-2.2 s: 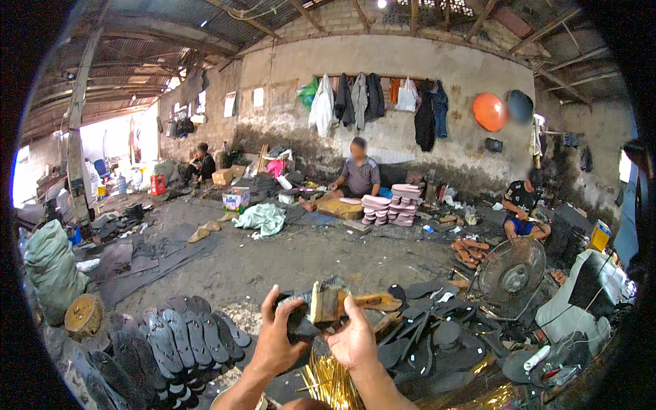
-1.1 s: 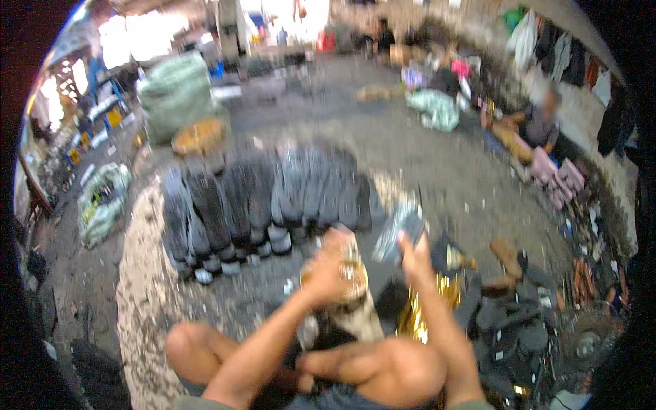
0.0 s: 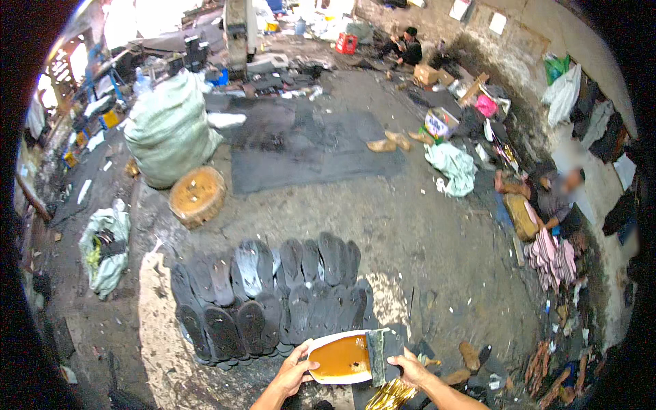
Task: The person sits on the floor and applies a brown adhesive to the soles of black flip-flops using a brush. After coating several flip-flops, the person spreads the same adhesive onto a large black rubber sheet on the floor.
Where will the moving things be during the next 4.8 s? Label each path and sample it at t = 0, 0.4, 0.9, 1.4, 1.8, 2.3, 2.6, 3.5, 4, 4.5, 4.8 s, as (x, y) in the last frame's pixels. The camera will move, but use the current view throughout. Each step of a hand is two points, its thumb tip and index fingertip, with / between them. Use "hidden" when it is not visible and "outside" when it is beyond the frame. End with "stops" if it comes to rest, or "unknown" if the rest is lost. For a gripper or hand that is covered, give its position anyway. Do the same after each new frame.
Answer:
white tub of brown adhesive: (341, 358) (386, 287) (400, 203) (398, 210) (399, 194) (393, 187) stops
flat dark glue scraper: (384, 356) (423, 286) (418, 211) (413, 225) hidden hidden hidden hidden (413, 192) stops
black rubber offcut panel: (272, 138) (272, 138) (272, 138) (272, 138) (272, 138) (272, 138) (282, 140) (180, 60) (165, 104) (193, 116) (193, 116)
left hand: (319, 365)/(310, 343) (361, 286)/(339, 277) (379, 197)/(376, 205) (381, 199)/(376, 208) (289, 171)/(282, 182) (264, 167)/(263, 178) (250, 153)/(249, 168) unknown
right hand: (388, 360)/(387, 346) (431, 287)/(423, 277) (423, 210)/(419, 208) (421, 218)/(418, 223) (405, 193)/(407, 196) (319, 176)/(329, 174) (315, 144)/(317, 149) (215, 87)/(211, 100) (355, 152)/(357, 154) (389, 162)/(392, 166) (373, 151)/(376, 164)

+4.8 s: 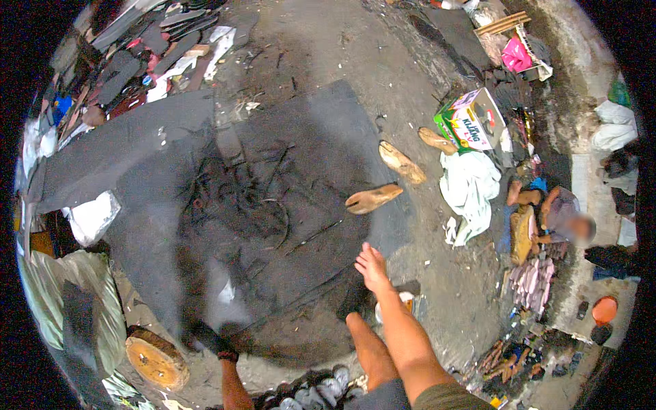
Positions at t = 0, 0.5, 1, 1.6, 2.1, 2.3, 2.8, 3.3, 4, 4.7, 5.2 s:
large black rubber sheet: (256, 210) (256, 210) (256, 210) (271, 213) (279, 215) (290, 221) (277, 213) (256, 225) (253, 239) (142, 130) (215, 236)
brown wooden shoe last: (373, 198) (419, 153) (381, 108) stops
pale wooden shoe last: (402, 163) (414, 134) (418, 131) stops
left hand: outside (235, 394)/(229, 388) (267, 325)/(267, 321) (270, 314)/(276, 317) (265, 315)/(272, 313) (261, 319)/(270, 313) (259, 315)/(268, 313) (235, 333)/(244, 329) (169, 327)/(172, 330) unknown
right hand: (366, 244)/(367, 246) (396, 156)/(395, 158) (387, 246)/(387, 256) (374, 249)/(379, 254) (390, 233)/(393, 236) (406, 230)/(406, 226) (407, 229)/(409, 227) (397, 236)/(384, 235) (398, 207)/(395, 204) (460, 26)/(456, 41) (500, 137)/(490, 136)

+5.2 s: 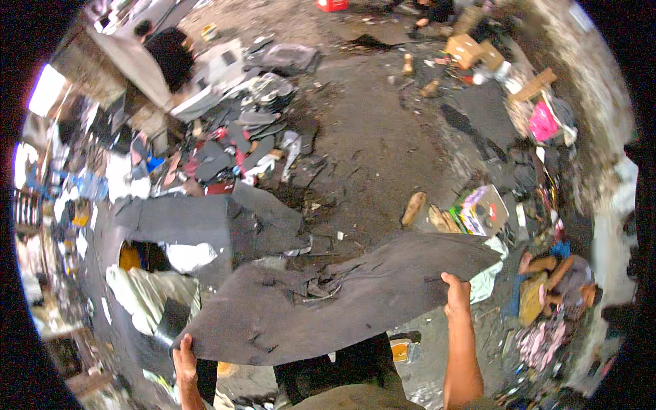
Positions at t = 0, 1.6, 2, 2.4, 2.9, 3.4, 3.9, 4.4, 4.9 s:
large black rubber sheet: (328, 302) (347, 294) stops
bunch of black rubber scraps: (318, 284) (318, 284) (318, 284) (313, 303) (303, 193) hidden hidden hidden hidden
handful of small rubber scraps: hidden hidden hidden hidden (316, 303) (316, 298) (312, 306) (329, 290) (293, 293)
small black rubber wad: hidden hidden hidden hidden (362, 271) (372, 288) (370, 281) (387, 302) (346, 276)
left hand: (186, 336)/(193, 337) (309, 332)/(304, 320) (331, 286)/(333, 264) (303, 306)/(308, 293) (287, 260)/(295, 244) (306, 309)/(319, 304) (311, 311)/(310, 306) (324, 294)/(330, 294) (283, 293)/(287, 291)
right hand: (444, 274)/(445, 270) (383, 320)/(392, 315) (353, 292)/(373, 285) (312, 302)/(325, 300) (346, 267)/(365, 264) (363, 289)/(365, 288) (366, 284)/(374, 280) (382, 291)/(388, 293) (340, 281)/(343, 275)

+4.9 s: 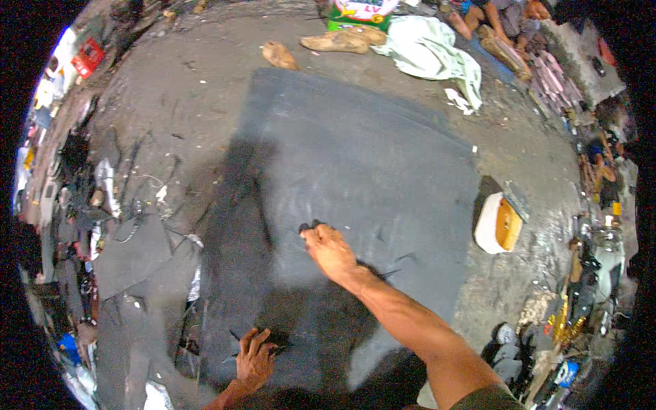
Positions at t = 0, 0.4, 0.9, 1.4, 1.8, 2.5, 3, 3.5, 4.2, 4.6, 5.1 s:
handful of small rubber scraps: (269, 343) (271, 345) (280, 338) (304, 341) (334, 298) (240, 350) (176, 314) (95, 177) hidden hidden hidden
small black rubber wad: (311, 228) (372, 274) (365, 288) (370, 290) (420, 287) (421, 345) (422, 301) (363, 335) (382, 369) hidden hidden
left hand: (271, 353)/(271, 346) (267, 357)/(266, 347) (282, 356)/(276, 334) (307, 345)/(310, 332) (335, 318)/(341, 308) (240, 364)/(232, 352) (169, 319)/(169, 309) (128, 234)/(111, 209) (184, 208)/(181, 201) (270, 297)/(261, 272) (282, 305)/(273, 279)
right hand: (313, 245)/(305, 231) (376, 278)/(370, 261) (362, 302)/(366, 291) (358, 302)/(365, 295) (417, 297)/(420, 288) (412, 342)/(423, 341) (414, 305)/(421, 306) (356, 345)/(360, 340) (380, 377)/(380, 374) (381, 232)/(395, 211) (382, 203)/(399, 189)

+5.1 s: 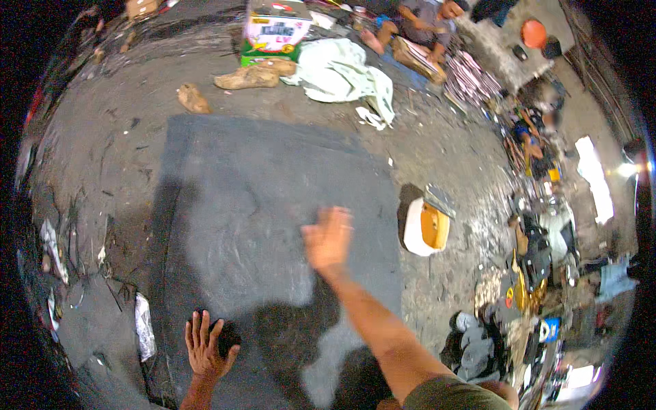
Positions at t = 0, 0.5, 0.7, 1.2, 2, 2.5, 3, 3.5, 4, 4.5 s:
white tub of brown adhesive: (426, 227) (426, 227) (426, 227) (426, 227) (426, 238) (412, 206) (377, 157) (395, 132) (402, 125) (247, 293)
flat dark glue scraper: (441, 201) (441, 201) (441, 201) (441, 201) (441, 232) (467, 227) (431, 182) (447, 171) (410, 181) (363, 229)
left hand: (238, 346)/(222, 323) (277, 372)/(271, 347) (173, 357)/(155, 338) (166, 379)/(165, 373) (403, 252)/(392, 254) (380, 216)/(364, 201) (340, 165)/(298, 111) (358, 121)/(328, 107) (356, 97)/(348, 112) (189, 306)/(205, 292)
right hand: (309, 231)/(323, 215) (216, 257)/(214, 233) (293, 237)/(305, 220) (338, 256)/(330, 239) (452, 225)/(441, 228) (479, 229)/(474, 225) (428, 201)/(431, 181) (437, 194)/(445, 173) (411, 202)/(412, 183) (365, 227)/(373, 221)

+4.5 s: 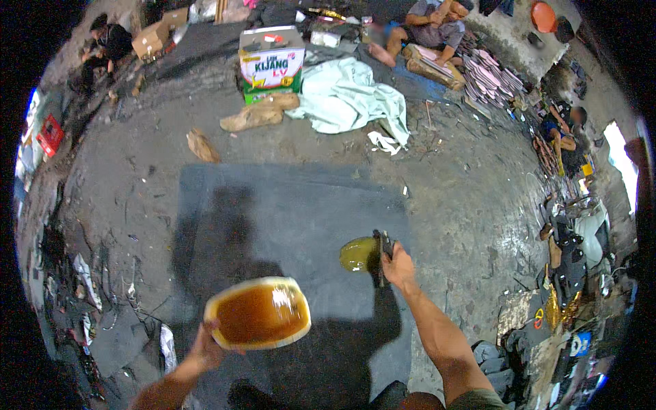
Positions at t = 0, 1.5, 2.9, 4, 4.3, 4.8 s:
white tub of brown adhesive: (258, 314) (278, 356) stops
flat dark glue scraper: (383, 256) (213, 172) (379, 371) (402, 330) (407, 272) (411, 202)
left hand: (211, 319)/(229, 308) (224, 299)/(215, 283) (265, 290)/(266, 275) (261, 289)/(263, 272) (263, 292)/(263, 276) (267, 298)/(266, 281)
right hand: (385, 254)/(394, 248) (230, 176)/(230, 163) (390, 377)/(380, 366) (397, 333)/(405, 335) (404, 275)/(412, 278) (410, 204)/(418, 207)

